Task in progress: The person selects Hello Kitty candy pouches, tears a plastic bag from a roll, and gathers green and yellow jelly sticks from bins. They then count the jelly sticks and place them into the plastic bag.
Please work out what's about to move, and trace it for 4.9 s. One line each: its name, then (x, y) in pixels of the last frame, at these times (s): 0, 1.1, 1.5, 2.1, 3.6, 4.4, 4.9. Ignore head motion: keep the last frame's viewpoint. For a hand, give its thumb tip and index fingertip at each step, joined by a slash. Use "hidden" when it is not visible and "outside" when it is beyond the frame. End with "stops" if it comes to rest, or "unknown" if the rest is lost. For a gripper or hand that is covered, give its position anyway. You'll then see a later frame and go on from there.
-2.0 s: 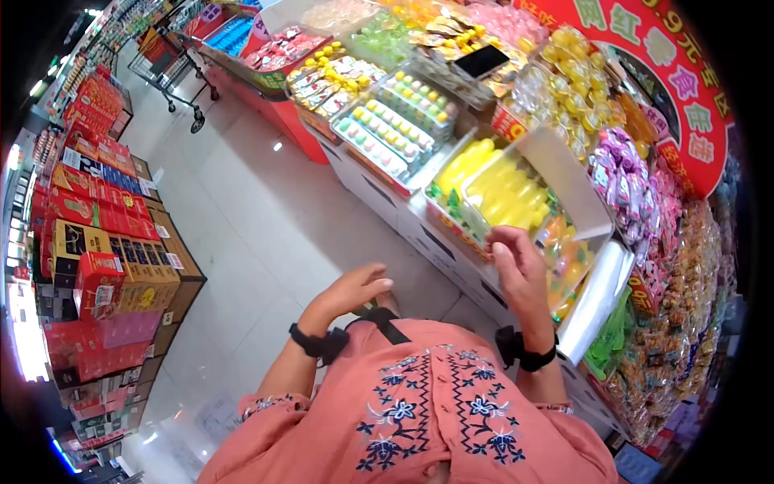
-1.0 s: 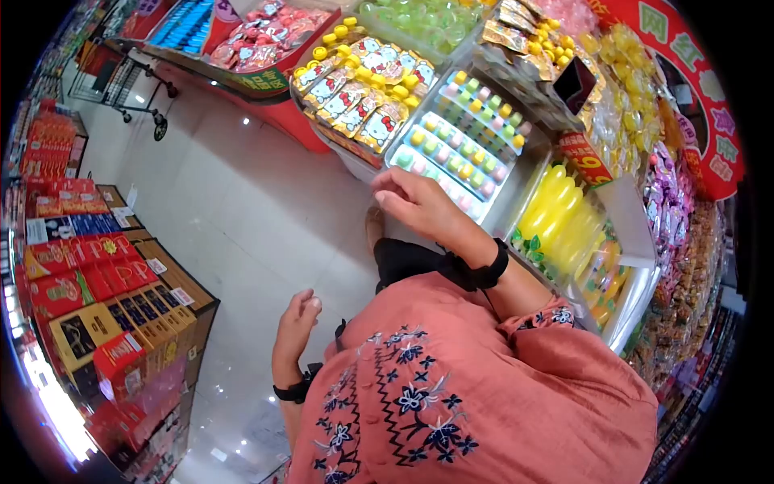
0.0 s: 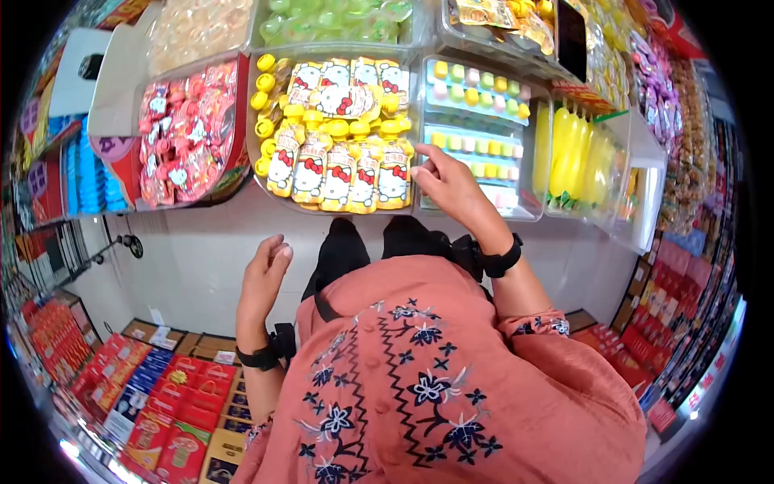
left hand: (287, 252)/(281, 241) (265, 189)/(264, 178) (287, 184)/(283, 160) (284, 185)/(281, 159) (233, 170)/(241, 153) (198, 179)/(197, 164) (203, 185)/(203, 168)
right hand: (414, 173)/(418, 151) (411, 170)/(409, 158) (409, 168)/(407, 158) (400, 161)/(403, 156) (364, 145)/(373, 134) (330, 141)/(333, 132) (336, 151)/(334, 151)

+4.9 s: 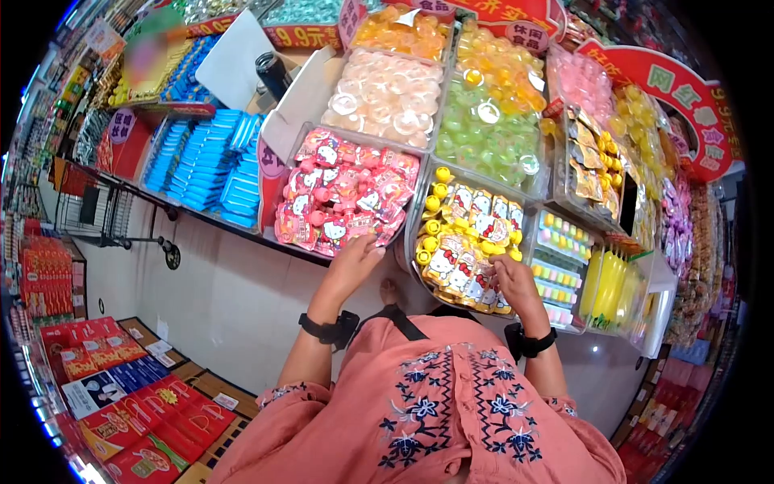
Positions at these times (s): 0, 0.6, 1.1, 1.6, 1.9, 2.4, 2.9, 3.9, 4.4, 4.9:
left hand: (381, 251)/(375, 236) (414, 270)/(409, 252) (424, 280)/(421, 260) (425, 276)/(424, 256) (427, 279)/(422, 261) (465, 285)/(454, 277) (515, 298)/(514, 280) (518, 280)/(515, 267) (518, 271)/(514, 261) (527, 275)/(523, 266)
right hand: (497, 264)/(491, 263) (494, 275)/(492, 264) (490, 277)/(489, 266) (509, 267)/(525, 241) (515, 285)/(519, 267) (540, 321)/(540, 310) (556, 347)/(556, 337) (552, 333)/(550, 326) (552, 322)/(550, 317) (552, 327)/(553, 315)

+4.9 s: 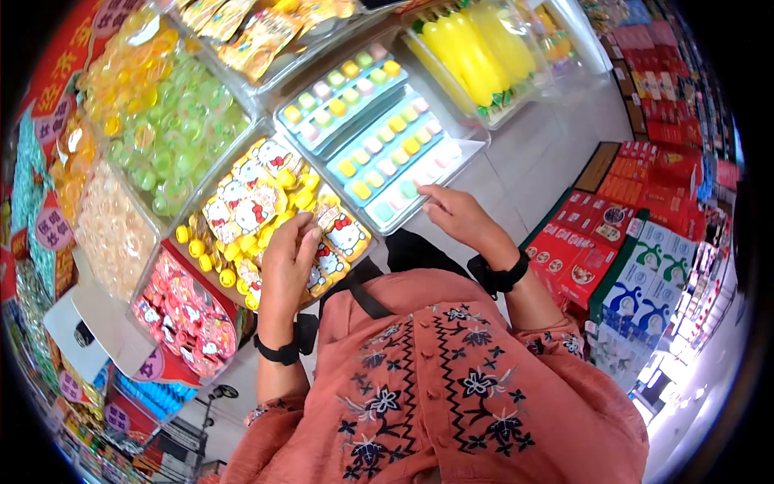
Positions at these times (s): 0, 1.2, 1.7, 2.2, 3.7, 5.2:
roll of white plastic bags: (584, 36) (584, 36) (584, 36) (584, 36) (584, 36) (571, 19)
left hand: (316, 233)/(309, 219) (488, 186)/(471, 168) (561, 166)/(551, 153) (605, 84)/(599, 73) (627, 69)/(619, 54) (593, 24)/(570, 26)
right hand: (429, 206)/(419, 187) (564, 184)/(558, 178) (578, 198)/(573, 196) (619, 149)/(614, 143) (605, 49)/(597, 48) (584, 20)/(569, 21)

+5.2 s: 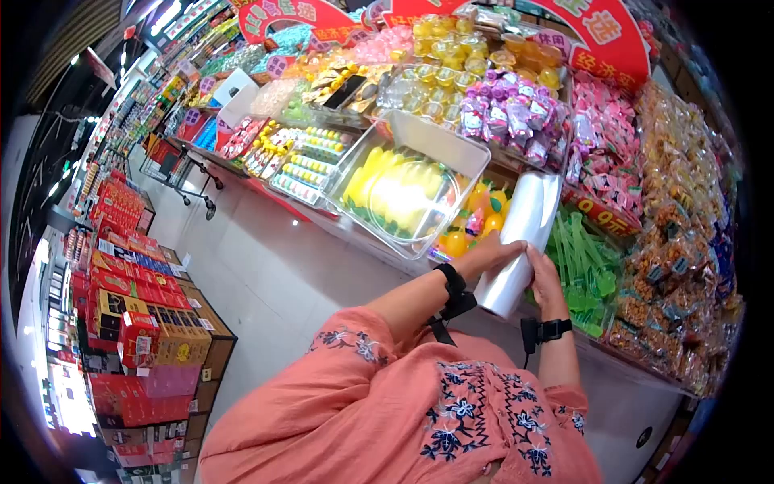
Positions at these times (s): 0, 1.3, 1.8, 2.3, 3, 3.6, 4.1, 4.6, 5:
roll of white plastic bags: (520, 241) (485, 263) (436, 277) (402, 273) (243, 264) (194, 255) (170, 221) (164, 198) (155, 179)
left hand: (522, 245)/(506, 244) (451, 265)/(482, 265) (394, 281)/(428, 278) (364, 288)/(401, 280) (214, 276)/(243, 263) (173, 260)/(195, 255) (155, 223)/(170, 220) (152, 199)/(163, 196) (144, 179)/(154, 178)
right hand: (531, 247)/(522, 247) (527, 265)/(520, 261) (473, 278)/(476, 278) (430, 275)/(423, 276) (228, 263)/(240, 261) (183, 243)/(194, 251) (161, 210)/(176, 214) (157, 202)/(168, 196) (146, 183)/(155, 179)

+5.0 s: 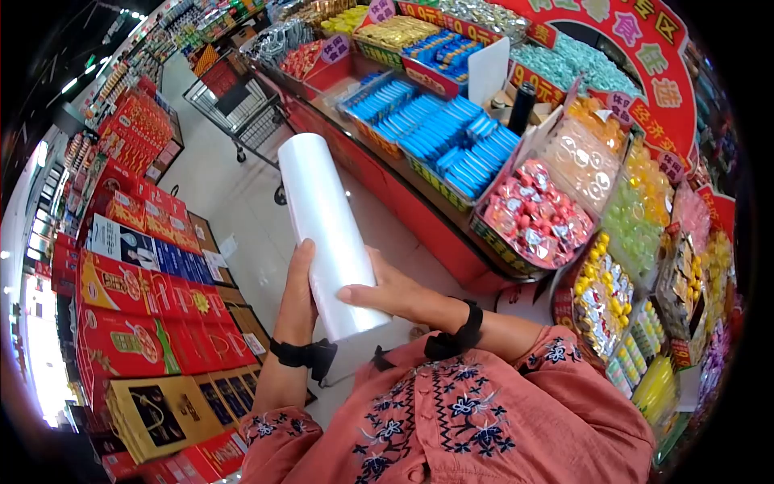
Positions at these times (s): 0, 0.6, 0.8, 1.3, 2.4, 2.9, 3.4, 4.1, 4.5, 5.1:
roll of white plastic bags: (331, 237) (304, 104) (310, 91) (321, 71) (330, 77) (331, 79) (331, 79) hidden hidden hidden
left hand: (301, 241)/(332, 234) (287, 96)/(299, 103) (295, 81)/(308, 88) (308, 56)/(317, 66) (321, 63)/(328, 71) (296, 44)/(304, 42) (335, 87)/(343, 93) (447, 302)/(456, 306) (565, 413)/(563, 411) (634, 449)/(630, 444)
right hand: (344, 293)/(341, 248) (296, 101)/(296, 108) (302, 84)/(301, 94) (309, 57)/(311, 67) (314, 63)/(315, 84) (326, 73)/(327, 86) (357, 104)/(363, 114) (407, 385)/(408, 378) (501, 468)/(500, 460) outside

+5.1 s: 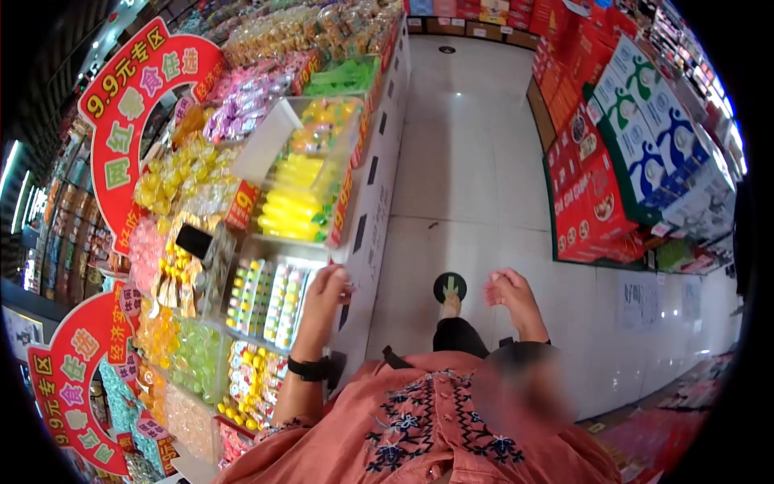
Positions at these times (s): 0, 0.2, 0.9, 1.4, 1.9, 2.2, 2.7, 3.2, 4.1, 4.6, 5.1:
bunch of green jelly sticks: hidden hidden hidden hidden (337, 52) (337, 52) (333, 54) (335, 57) (339, 11) (345, 9) (347, 8)
left hand: (342, 274)/(345, 270) (318, 202)/(322, 207) (377, 67)/(379, 75) (342, 61)/(341, 69) (352, 58)/(351, 67) (348, 64)/(347, 73) (339, 65)/(340, 73) (340, 68)/(340, 76) (341, 72)/(320, 66) (341, 81)/(323, 69) (332, 79)/(326, 69)
right hand: (497, 274)/(490, 277) (491, 191)/(485, 198) (410, 77)/(410, 82) (363, 71)/(361, 69) (339, 77)/(324, 68) (343, 80)/(330, 72) (344, 74)/(333, 71) (345, 78)/(335, 74) (340, 27)/(338, 29) (346, 24)/(344, 27) (348, 23)/(345, 25)

